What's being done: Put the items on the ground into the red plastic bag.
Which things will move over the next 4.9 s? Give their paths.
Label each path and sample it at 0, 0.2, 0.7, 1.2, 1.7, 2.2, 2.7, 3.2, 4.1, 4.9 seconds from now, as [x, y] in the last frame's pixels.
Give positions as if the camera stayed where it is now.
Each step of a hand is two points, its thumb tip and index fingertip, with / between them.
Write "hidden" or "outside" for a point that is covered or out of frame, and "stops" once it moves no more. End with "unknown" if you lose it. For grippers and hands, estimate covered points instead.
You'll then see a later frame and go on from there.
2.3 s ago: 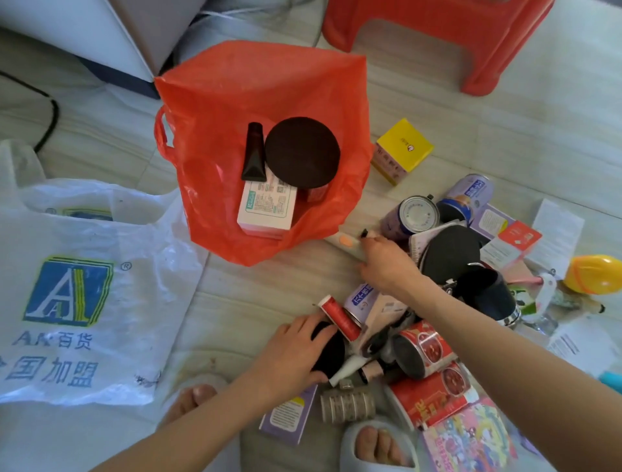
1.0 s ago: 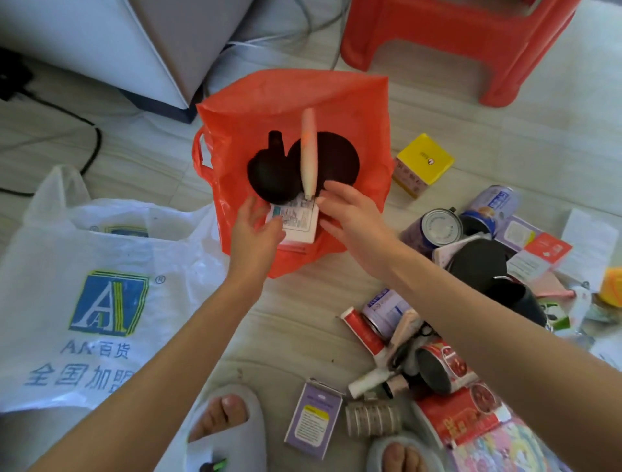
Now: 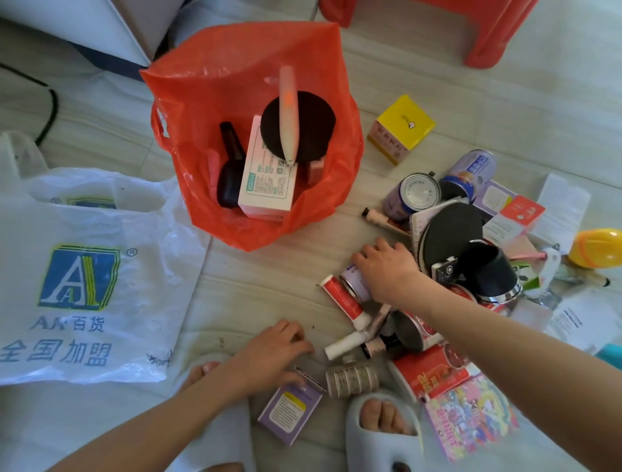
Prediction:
red plastic bag: [255, 131] [255, 131] [255, 131] [255, 131] [265, 139] [249, 142] [240, 142] stops
small purple carton: [291, 409] [291, 404] [226, 215] [200, 141] [181, 163] stops
purple drink can: [360, 282] [359, 280] [322, 184] [277, 124] [239, 131] [195, 132] stops
red tube with white cap: [345, 302] [345, 302] [345, 302] [345, 302] [345, 302] [345, 302] [347, 316] [295, 299] [209, 175] [222, 155]
flat pink card packet: [380, 319] [380, 319] [380, 319] [380, 319] [380, 319] [380, 319] [380, 319] [365, 261] [275, 176] [248, 127]
left hand: [305, 384]/[308, 357] [297, 379]/[292, 373] [175, 203]/[165, 210] [216, 180]/[221, 172] [184, 164]/[178, 159] [177, 176]/[167, 152] [310, 332]/[334, 296] [294, 311]/[282, 295] [202, 190]/[202, 199] [331, 322]/[336, 302]
right hand: [365, 276]/[355, 252] [364, 279]/[353, 250] [309, 172]/[315, 186] [258, 100]/[294, 128] [243, 130]/[268, 120] [279, 202]/[275, 180] [381, 324]/[384, 297] [375, 313]/[374, 282] [322, 173]/[310, 176] [416, 300]/[418, 285]

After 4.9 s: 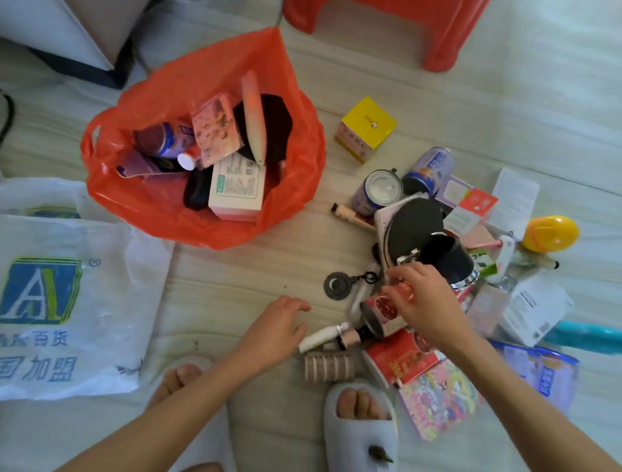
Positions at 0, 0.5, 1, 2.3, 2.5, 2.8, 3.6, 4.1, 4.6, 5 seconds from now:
slim white spray bottle: [324, 337] [325, 330] [272, 248] hidden hidden hidden hidden hidden hidden hidden
red porridge can: [388, 310] [387, 312] [324, 272] [173, 136] stops
red porridge can: [401, 356] [401, 356] [401, 356] [401, 356] [401, 356] [401, 356] [397, 354] [393, 349] [286, 251] [185, 87]
beige hair claw clip: [329, 367] [329, 367] [329, 367] [329, 367] [329, 367] [329, 367] [314, 347] [296, 335] [189, 241] [125, 149]
left hand: [304, 316]/[309, 297] [312, 339]/[314, 322] [273, 267]/[273, 256] [193, 188]/[195, 162] [234, 235]/[235, 213] [322, 341]/[327, 320] [306, 359]/[315, 324] [299, 349]/[301, 311] [196, 244]/[186, 225] [115, 138]/[103, 145]
right hand: [383, 289]/[385, 275] [393, 328]/[376, 290] [307, 264]/[313, 243] [243, 193]/[234, 173] [311, 241]/[307, 213] [386, 304]/[384, 294] [389, 333]/[423, 330] [386, 335]/[415, 309] [286, 241]/[298, 236] [174, 112]/[184, 34]

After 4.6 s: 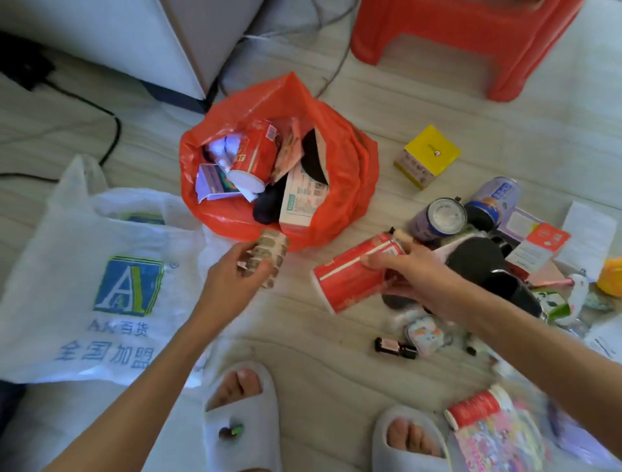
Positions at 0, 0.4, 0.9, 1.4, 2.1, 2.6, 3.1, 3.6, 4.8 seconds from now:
red porridge can: [358, 272] [279, 120] [290, 146] [279, 130] [282, 136] stops
beige hair claw clip: [265, 255] [217, 169] [253, 159] [248, 134] [220, 157] stops
small black bottle with pink label: [395, 347] [395, 347] [395, 347] [395, 347] [395, 347] [395, 347] [397, 353] [407, 349] [245, 203]
small cartoon-printed case: [426, 335] [426, 335] [426, 335] [426, 335] [426, 335] [426, 335] [419, 332] [439, 348] [311, 191]
small clear tube: [406, 317] [406, 317] [406, 317] [406, 317] [406, 317] [406, 317] [406, 317] [411, 316] [224, 217]
left hand: [273, 259]/[264, 240] [214, 160]/[201, 165] [257, 154]/[238, 157] [252, 154]/[237, 127] [255, 162]/[249, 127] [385, 319]/[391, 286] [382, 379]/[387, 355] [381, 358]/[393, 336] [250, 206]/[242, 198]
right hand: [358, 263]/[368, 259] [268, 141]/[287, 77] [313, 175]/[310, 149] [306, 181]/[297, 164] [334, 189]/[328, 159] [465, 319]/[475, 299] [420, 356]/[433, 340] [436, 364]/[451, 345] [314, 185]/[323, 182]

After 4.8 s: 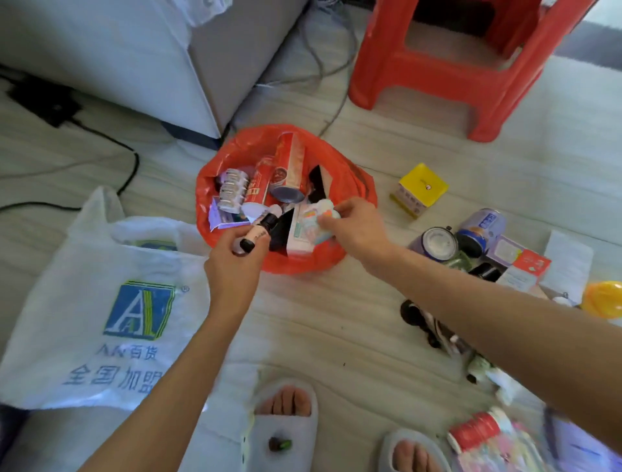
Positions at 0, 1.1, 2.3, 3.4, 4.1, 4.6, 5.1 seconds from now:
small black bottle with pink label: [258, 232] [334, 213] hidden hidden hidden hidden hidden
small cartoon-printed case: [317, 221] [314, 174] stops
small clear tube: [240, 244] [325, 194] [318, 225] stops
black round pad with pink notebook: [442, 333] [442, 333] [442, 333] [456, 306] [213, 245] [236, 241] [267, 195]
black cylinder with silver vented end: hidden hidden [511, 337] [508, 315] [428, 219] [314, 230] [343, 194]
left hand: [264, 234]/[257, 227] [339, 235]/[329, 215] [420, 344]/[422, 314] [439, 304]/[427, 285] [184, 246]/[171, 218] [214, 233]/[211, 234] [242, 197]/[245, 196]
right hand: [320, 215]/[328, 213] [368, 211]/[365, 209] [518, 372]/[530, 342] [514, 349]/[546, 306] [426, 282]/[465, 200] [309, 239]/[322, 199] [327, 199]/[354, 170]

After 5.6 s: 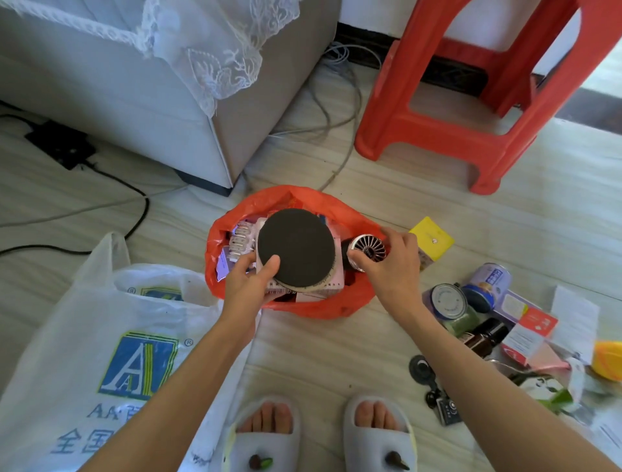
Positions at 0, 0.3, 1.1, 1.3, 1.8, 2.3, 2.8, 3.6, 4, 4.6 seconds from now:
black round pad with pink notebook: [296, 250] [323, 231] [328, 226] [338, 228] [329, 229] [325, 240] stops
black cylinder with silver vented end: [364, 252] [363, 258] [365, 276] stops
black camera keychain: [436, 396] [436, 396] [436, 396] [436, 396] [436, 396] [436, 396] [436, 396] [442, 403] [444, 406] [508, 414]
large brown glass bottle: [483, 338] [483, 338] [483, 338] [483, 338] [483, 338] [483, 338] [483, 338] [483, 338] [483, 338] [463, 365]
left hand: [276, 257]/[272, 249] [319, 235]/[308, 232] [314, 229]/[297, 216] [327, 235]/[313, 218] [304, 237]/[295, 214] [313, 257]/[300, 223] [393, 353]/[398, 318] [396, 399]/[413, 388] [427, 379]/[442, 353] [469, 390]/[455, 353]
right hand: [355, 248]/[378, 225] [371, 239]/[376, 229] [395, 219]/[395, 222] [376, 218]/[388, 209] [358, 188]/[358, 192] [399, 240]/[403, 219] [522, 386]/[532, 350] [449, 404]/[464, 393] [454, 402]/[463, 399] [520, 403]/[520, 406]

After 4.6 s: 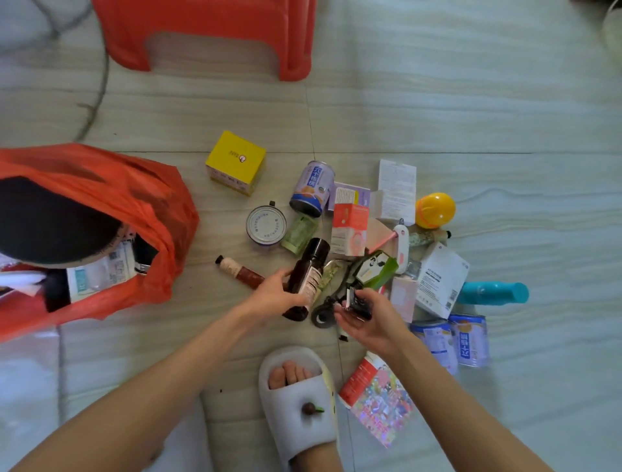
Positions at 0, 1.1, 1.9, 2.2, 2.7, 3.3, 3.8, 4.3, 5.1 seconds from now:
red plastic bag: [92, 236] [92, 236] [76, 240] [80, 239] [60, 240] [45, 245] stops
black camera keychain: [347, 307] [44, 200] [108, 241] stops
large brown glass bottle: [306, 278] outside outside outside outside outside stops
brown and pink hand cream tube: [241, 272] [241, 272] [241, 272] [241, 272] [241, 272] [241, 272] [249, 276] [256, 283] [47, 335]
purple drink can with pull tab: [266, 226] [266, 226] [266, 226] [266, 226] [266, 226] [266, 226] [266, 226] [261, 230] [31, 289]
left hand: [308, 304]/[298, 270] outside outside outside outside [6, 312]/outside [234, 312]/[255, 277] [226, 295]/[234, 275] [12, 392]/[0, 368]
right hand: [352, 293]/[351, 297] [8, 162]/[12, 169] [132, 224]/[105, 176] [150, 228]/[160, 209] [128, 214]/[141, 208] [197, 255]/[204, 220] [279, 256]/[286, 216] [255, 245]/[264, 205] [14, 323]/[43, 234]

